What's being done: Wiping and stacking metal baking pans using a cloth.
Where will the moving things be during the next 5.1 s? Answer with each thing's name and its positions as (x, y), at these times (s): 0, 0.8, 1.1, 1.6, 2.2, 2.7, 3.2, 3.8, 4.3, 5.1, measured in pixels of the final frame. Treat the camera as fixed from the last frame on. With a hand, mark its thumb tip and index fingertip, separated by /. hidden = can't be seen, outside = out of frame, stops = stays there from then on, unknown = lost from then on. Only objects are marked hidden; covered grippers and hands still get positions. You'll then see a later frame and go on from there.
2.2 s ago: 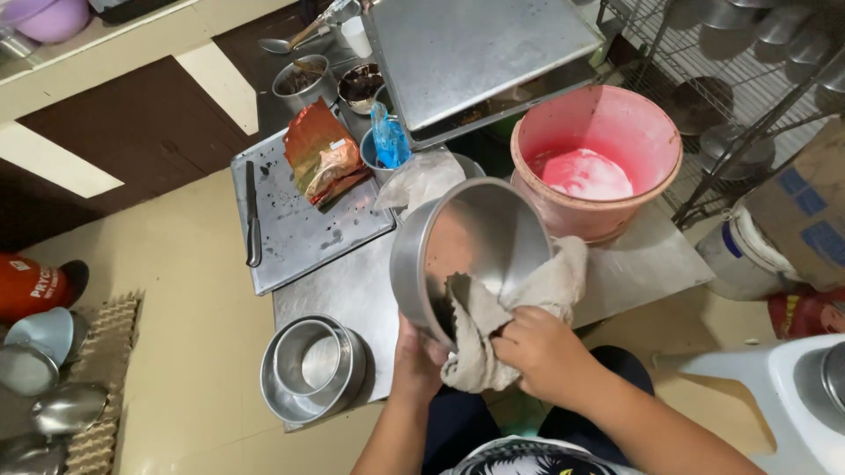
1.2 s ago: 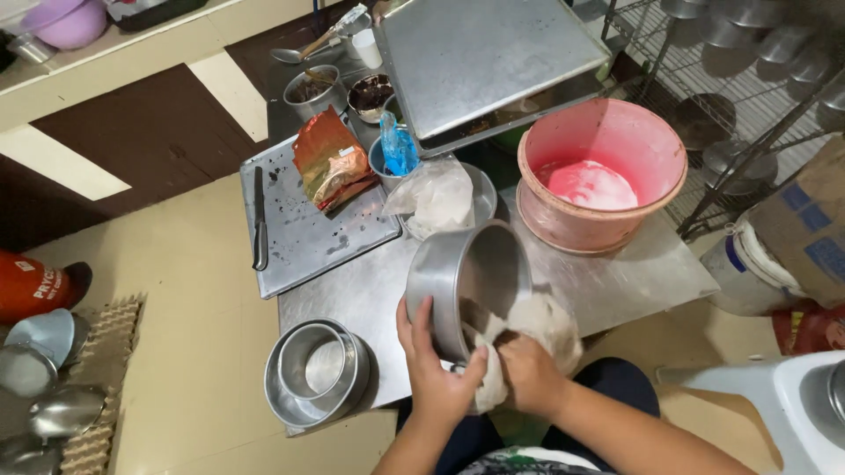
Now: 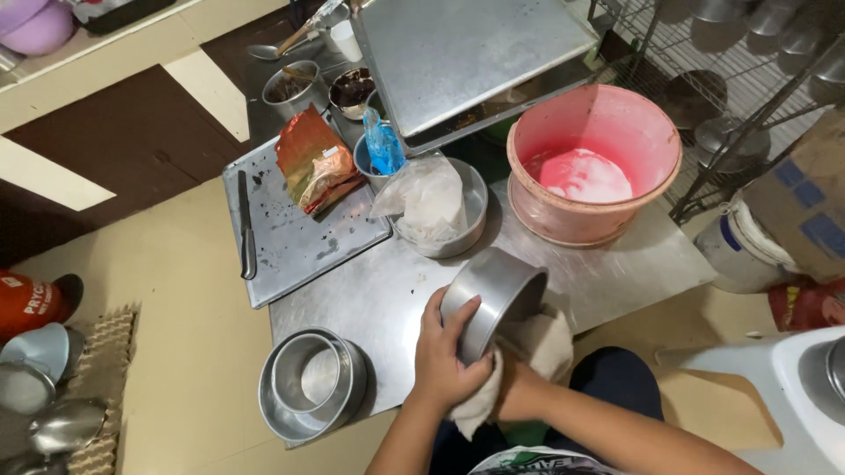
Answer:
large round metal baking pan: (492, 303) (490, 304) (472, 327) (468, 335) (476, 324) (478, 315) (479, 309) (480, 311) (473, 319) (487, 308)
beige wiping cloth: (531, 351) (553, 333) (552, 327) (538, 343) (520, 387) (521, 358) (521, 358) (521, 358) (540, 343) (564, 350)
left hand: (488, 352)/(472, 299) (488, 356)/(480, 301) (468, 388)/(453, 337) (476, 398)/(457, 348) (471, 388)/(456, 345) (485, 382)/(468, 340) (478, 374)/(460, 335) (481, 375)/(462, 338) (478, 380)/(451, 349) (481, 354)/(466, 296)
right hand: (468, 402)/(457, 354) (477, 373)/(465, 328) (492, 372)/(478, 336) (484, 379)/(461, 338) (492, 354)/(472, 315) outside/(633, 458) outside (547, 395)/(548, 388) (468, 367)/(458, 319) (486, 348)/(479, 308)

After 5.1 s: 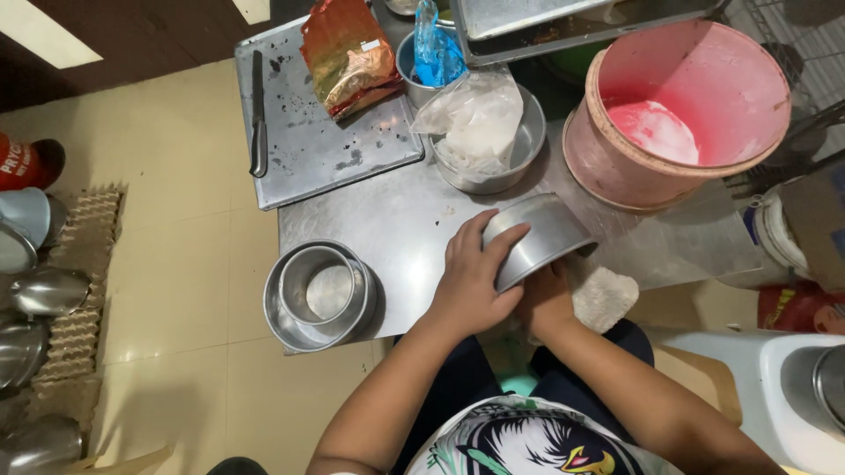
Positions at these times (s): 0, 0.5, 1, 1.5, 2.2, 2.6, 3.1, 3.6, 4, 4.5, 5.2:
large round metal baking pan: (536, 240) (530, 257) (553, 244) (522, 263) (555, 232) (533, 248) (530, 252) (527, 252) (514, 255) (554, 241) (519, 256)
beige wiping cloth: (601, 298) (599, 300) (609, 299) (613, 295) (611, 292) (607, 291) (608, 292) (609, 293) (586, 310) (612, 295) (612, 296)
left hand: (517, 288)/(517, 223) (506, 306)/(486, 277) (546, 286)/(552, 232) (506, 324)/(504, 291) (553, 280)/(565, 231) (522, 300)/(536, 259) (518, 304)/(529, 264) (516, 305)/(525, 267) (494, 315)/(486, 297) (541, 290)/(544, 242) (497, 306)/(463, 257)
right hand: (505, 285)/(507, 243) (501, 295)/(501, 255) (499, 288)/(504, 243) (499, 285)/(501, 256) (504, 284)/(503, 245) (501, 289)/(503, 251) (502, 294)/(503, 250) (501, 293)/(503, 255) (492, 288)/(487, 266) (502, 281)/(502, 247) (501, 291)/(502, 268)

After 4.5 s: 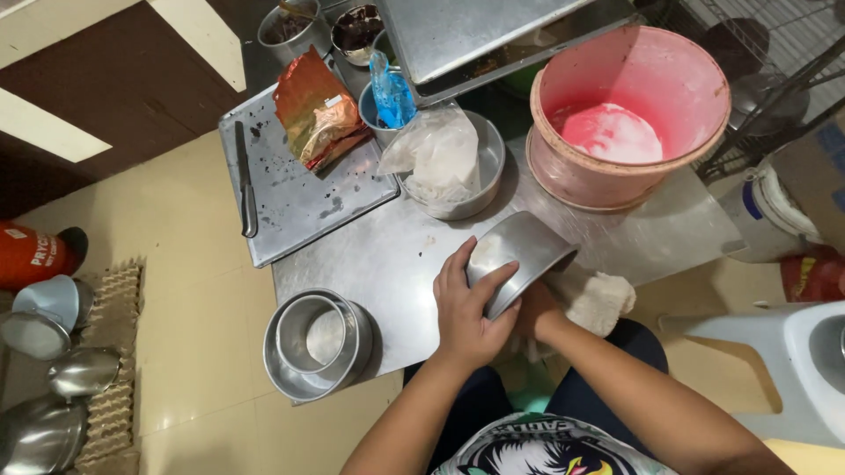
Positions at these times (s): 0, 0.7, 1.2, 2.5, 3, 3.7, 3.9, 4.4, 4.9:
large round metal baking pan: (520, 261) (493, 279) (524, 266) (530, 254) (536, 262) (506, 274) (504, 279) (502, 268) (506, 270)
beige wiping cloth: (594, 303) (595, 305) (623, 301) (510, 391) (539, 372) (608, 304) (599, 319) (613, 287) (610, 300)
left hand: (517, 310)/(509, 264) (482, 330)/(437, 288) (492, 314)/(478, 276) (520, 298)/(540, 258) (525, 302)/(550, 256) (564, 241)/(565, 224) (583, 232)/(581, 220) (589, 219)/(566, 215) (584, 216)/(568, 215)
right hand: (492, 302)/(488, 268) (493, 313)/(491, 290) (510, 301)/(510, 269) (488, 311)/(479, 293) (493, 325)/(488, 306) (515, 278)/(512, 251) (504, 300)/(501, 263) (528, 279)/(530, 265) (518, 281)/(523, 264)

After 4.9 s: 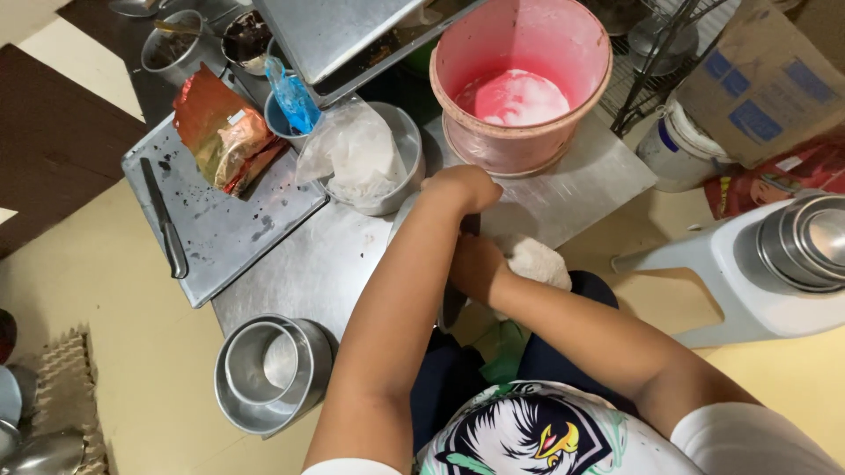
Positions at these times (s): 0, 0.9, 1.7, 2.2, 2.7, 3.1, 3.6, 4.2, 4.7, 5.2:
large round metal baking pan: (433, 257) (411, 280) (436, 254) (436, 246) (435, 237) (433, 251) (432, 249) (415, 269) (417, 269) (417, 260)
beige wiping cloth: (537, 264) (532, 288) (526, 288) (531, 284) (514, 279) (454, 355) (520, 295) (504, 307) (463, 342) (509, 299)
left hand: (492, 189)/(481, 192) (482, 223)/(476, 216) (419, 311)/(395, 290) (423, 276)/(387, 223) (431, 274)/(424, 229) (425, 308)/(377, 283) (439, 275)/(411, 223) (418, 319)/(389, 289) (420, 324)/(364, 318) (421, 293)/(404, 242)
right hand: (450, 265)/(452, 248) (434, 271)/(426, 249) (457, 274)/(454, 262) (426, 292)/(413, 264) (439, 284)/(431, 256) (414, 303)/(400, 276) (407, 304)/(385, 260) (419, 303)/(403, 271) (412, 314)/(399, 286) (407, 310)/(388, 277)

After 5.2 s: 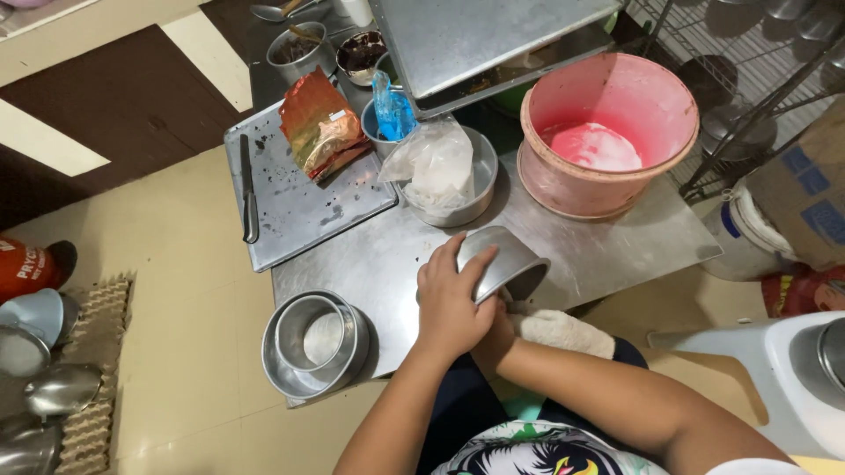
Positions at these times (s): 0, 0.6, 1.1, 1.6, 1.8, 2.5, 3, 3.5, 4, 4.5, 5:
large round metal baking pan: (499, 268) (485, 274) (498, 265) (496, 270) (504, 260) (499, 254) (494, 271) (490, 273) (503, 307) (484, 290) (488, 290)
beige wiping cloth: (561, 332) (513, 367) (539, 343) (540, 338) (560, 323) (558, 323) (503, 372) (571, 358) (612, 257) (563, 279) (576, 274)
left hand: (494, 300)/(492, 249) (472, 328)/(435, 315) (496, 303)/(484, 263) (485, 324)/(444, 295) (504, 296)/(452, 252) (497, 283)/(502, 245) (448, 304)/(427, 265) (446, 284)/(414, 263) (449, 301)/(444, 275) (432, 294)/(420, 266) (432, 296)/(421, 269)
right hand: (458, 319)/(448, 283) (469, 336)/(449, 299) (469, 309)/(458, 273) (474, 311)/(467, 284) (481, 304)/(473, 271) (484, 302)/(479, 278) (470, 323)/(465, 308) (558, 334)/(532, 316) (620, 248)/(635, 221) (560, 278)/(575, 247) (580, 261)/(588, 231)

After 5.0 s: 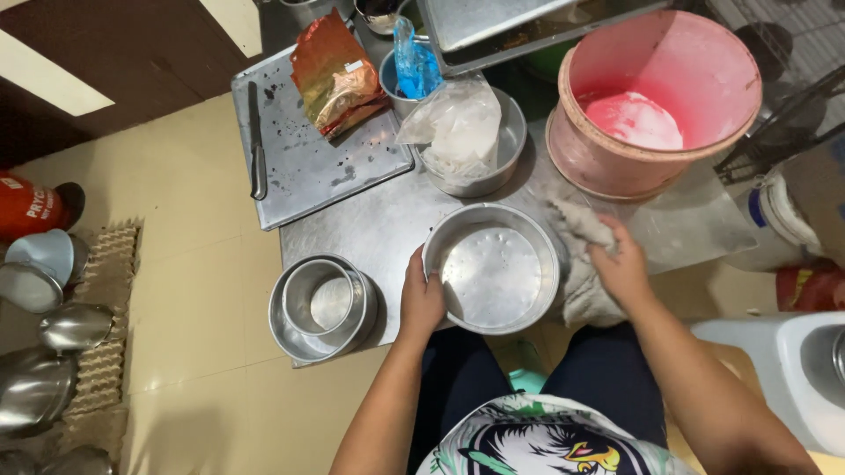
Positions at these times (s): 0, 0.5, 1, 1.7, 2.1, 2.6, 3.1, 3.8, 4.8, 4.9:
beige wiping cloth: (584, 257) (586, 228) (587, 219) stops
left hand: (434, 271)/(424, 243) (436, 273)/(423, 245) (361, 302)/(354, 286) (352, 307)/(349, 297) (354, 307)/(351, 294) (354, 305)/(349, 292) (354, 304)/(351, 293) (374, 310)/(348, 295) (368, 327)/(348, 312) (367, 329)/(345, 311)
right hand: (589, 244)/(601, 213) (588, 222)/(596, 193) (571, 242)/(575, 210) stops

